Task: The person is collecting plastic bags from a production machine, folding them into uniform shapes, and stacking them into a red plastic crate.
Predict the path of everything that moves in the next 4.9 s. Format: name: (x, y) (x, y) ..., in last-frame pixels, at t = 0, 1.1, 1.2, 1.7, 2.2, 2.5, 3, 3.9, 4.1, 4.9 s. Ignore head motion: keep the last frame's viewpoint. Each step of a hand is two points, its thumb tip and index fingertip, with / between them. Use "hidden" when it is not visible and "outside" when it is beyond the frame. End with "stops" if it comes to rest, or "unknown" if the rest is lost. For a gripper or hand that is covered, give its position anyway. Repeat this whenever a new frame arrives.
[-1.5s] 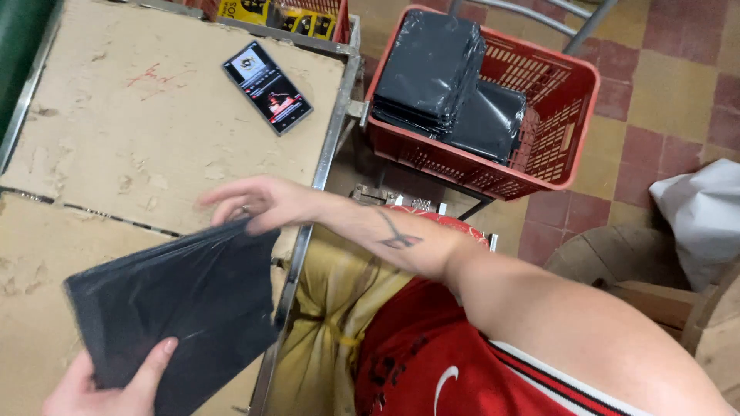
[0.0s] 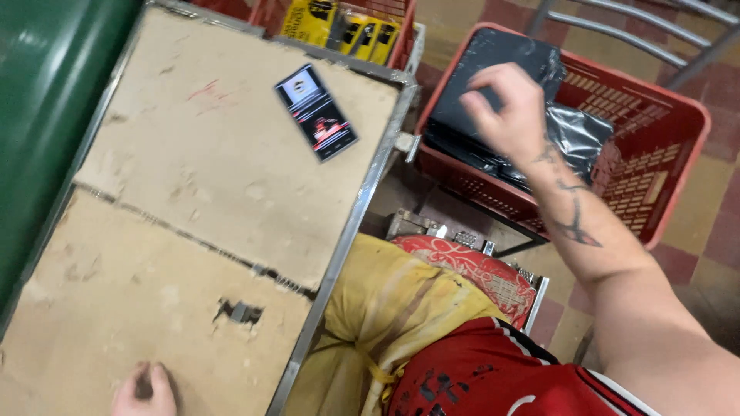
left hand: (150, 369)/(145, 367) (130, 369)/(125, 364) (129, 371)/(126, 366) (128, 373)/(130, 368) (121, 377)/(119, 371) (111, 383)/(115, 378) (116, 380)/(118, 380) (123, 377)/(112, 376) (127, 375)/(114, 372) (14, 310)/(25, 309)
right hand: (463, 98)/(467, 95) (177, 264)/(166, 241) (176, 264)/(166, 242) (178, 261)/(166, 242) (179, 261)/(169, 241) (180, 261)/(171, 241) (182, 260)/(173, 241) (181, 260)/(170, 241) (181, 258)/(170, 240) (62, 199)/(69, 190)

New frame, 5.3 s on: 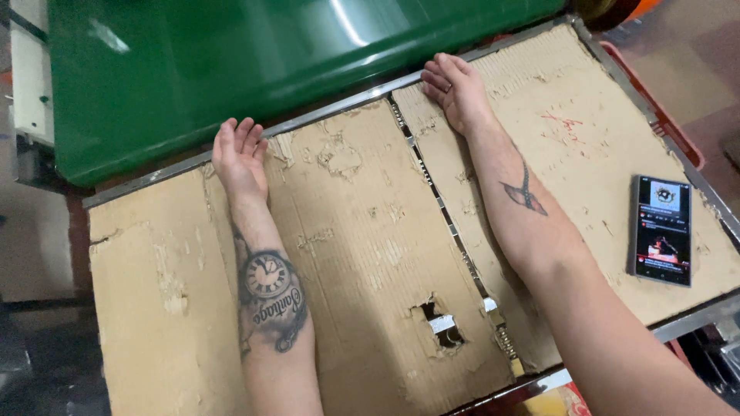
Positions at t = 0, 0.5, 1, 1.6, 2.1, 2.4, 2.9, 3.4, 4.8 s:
black plastic bag bundle: hidden (409, 24) (479, 99) (553, 396) (467, 230) (472, 220) (482, 268) (483, 268) (516, 296)
black plastic bag bundle: hidden (211, 62) (210, 171) (225, 217) (225, 217) (225, 217) (225, 217) (225, 217) (233, 225)
left hand: (223, 123)/(234, 119) (188, 129)/(225, 128) (346, 253)/(267, 184) outside (380, 196)/(362, 187) (388, 171)/(380, 158) (363, 247)/(382, 253) (443, 273)/(416, 238) (322, 308)/(288, 264)
right hand: (441, 53)/(434, 55) (480, 36)/(448, 44) (535, 128)/(528, 128) outside (553, 175)/(570, 170) (553, 152)/(559, 142) (593, 264)/(583, 261) (518, 256)/(535, 210) (471, 273)/(465, 229)

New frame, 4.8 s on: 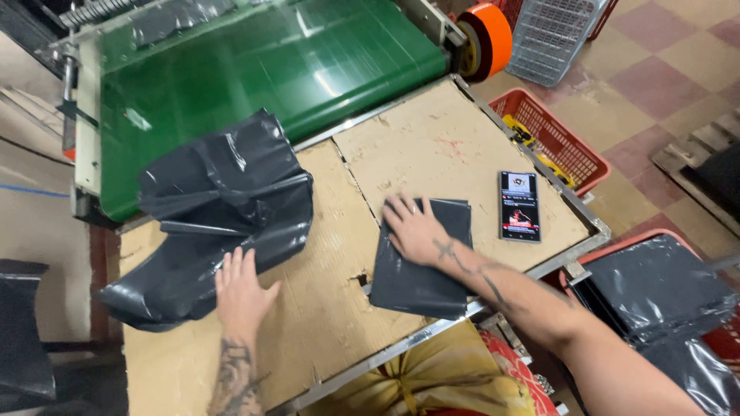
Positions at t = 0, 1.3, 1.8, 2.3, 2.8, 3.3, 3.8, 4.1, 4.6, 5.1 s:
black plastic bag bundle: (422, 259) (429, 238) stops
black plastic bag bundle: (220, 220) (303, 333) outside (298, 275) (262, 258) (276, 293) (279, 294) (283, 300) (304, 299) (299, 281)
left hand: (286, 283)/(260, 250) outside outside (219, 287)/(195, 287) (183, 268)/(179, 259) (196, 331)/(218, 309) (247, 340)/(193, 344) (238, 360)/(234, 380) (345, 322)/(302, 305) (280, 322)/(268, 320)
right hand: (387, 244)/(380, 214) (392, 322)/(399, 288) (465, 338)/(436, 325) (339, 219)/(352, 203) (305, 192)/(298, 178) (361, 243)/(334, 240) (258, 282)/(269, 240) (238, 283)/(256, 255) (295, 279)/(275, 269) (318, 247)/(312, 235)

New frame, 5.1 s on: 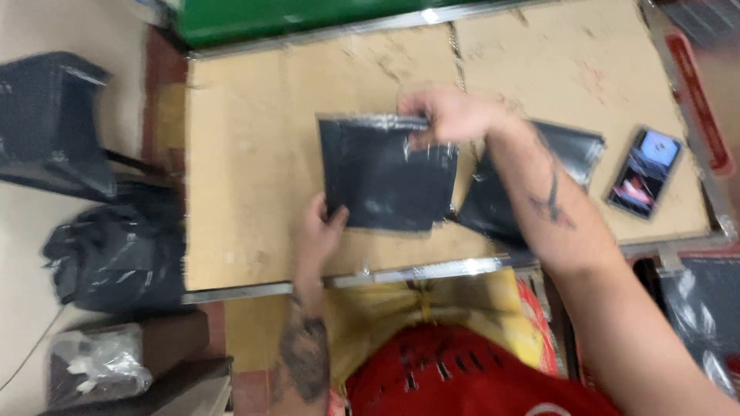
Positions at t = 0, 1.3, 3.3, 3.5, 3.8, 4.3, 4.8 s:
black plastic bag bundle: (520, 185) (392, 194) (444, 162) (549, 217) outside (656, 360) hidden
black plastic bag bundle: (387, 173) (386, 190) (472, 173) (595, 238) outside (660, 361) outside
left hand: (347, 208)/(335, 201) (346, 187)/(321, 157) unknown
right hand: (415, 144)/(412, 128) (428, 176)/(421, 137) (493, 203)/(492, 175) (564, 249)/(578, 223) outside (658, 370)/(688, 393) (695, 236)/(712, 230)

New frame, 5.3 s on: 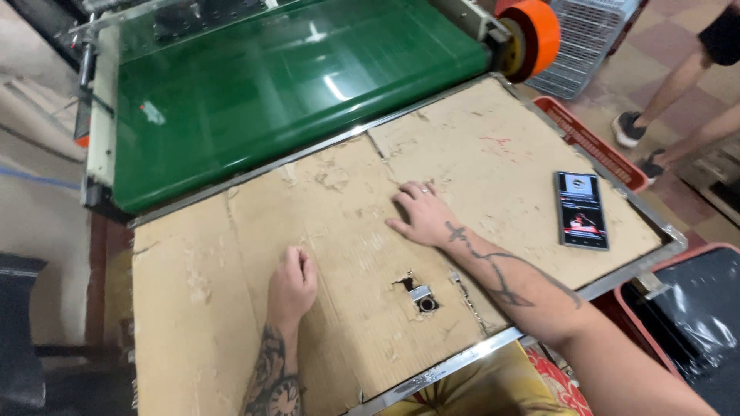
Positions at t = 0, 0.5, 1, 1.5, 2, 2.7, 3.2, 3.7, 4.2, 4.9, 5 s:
black plastic bag bundle: hidden hidden hidden hidden hidden hidden outside outside outside (482, 147) (544, 216)
left hand: (307, 258)/(306, 260) (310, 259)/(308, 260) (303, 257)/(306, 261) (311, 259)/(311, 261) (316, 263)/(315, 263) (308, 257)/(305, 255) (312, 253)/(309, 254) (286, 169)/(289, 174) (230, 152)/(259, 163) (427, 249)/(430, 215) (465, 312)/(471, 304)
right hand: (388, 221)/(395, 198) (392, 223)/(395, 201) (393, 223)/(396, 201) (393, 223)/(397, 201) (393, 223)/(396, 202) (393, 221)/(396, 201) (392, 218)/(398, 199) (372, 142)/(375, 139) (391, 97)/(387, 104) (474, 280)/(468, 241) (489, 298)/(486, 262)

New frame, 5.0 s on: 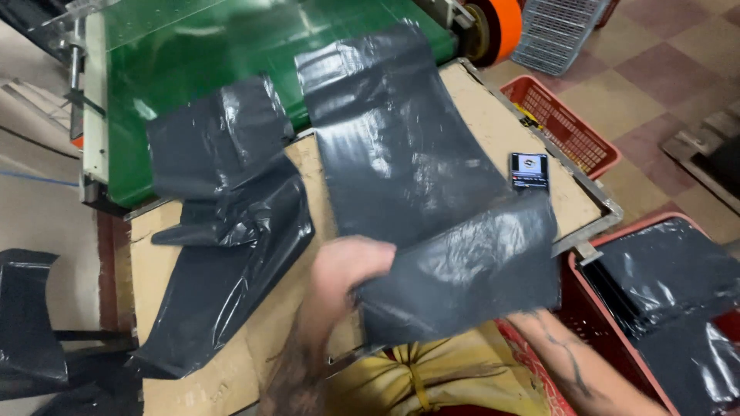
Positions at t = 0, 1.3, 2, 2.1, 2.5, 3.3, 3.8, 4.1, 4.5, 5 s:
black plastic bag bundle: (422, 191) (401, 205) (410, 212) (411, 214) (442, 205) (446, 220) stops
black plastic bag bundle: (225, 225) (225, 225) (225, 225) (225, 225) (225, 225) (247, 232) (260, 280) (316, 308) (324, 327) (315, 294)
left hand: (387, 271)/(394, 265) (330, 212)/(331, 214) (364, 232)/(330, 212) (373, 250)/(319, 226) (417, 239)/(418, 235) (290, 305)/(244, 275) (267, 414)/(270, 331) outside outside (201, 309)/(214, 316)
right hand: (441, 267)/(443, 236) (491, 204)/(484, 201) (399, 192)/(420, 163) (365, 193)/(387, 166) (440, 220)/(441, 205) (403, 217)/(404, 185) (381, 252)/(339, 279) (374, 307)/(381, 299) (413, 319)/(414, 269) (360, 231)/(360, 234)

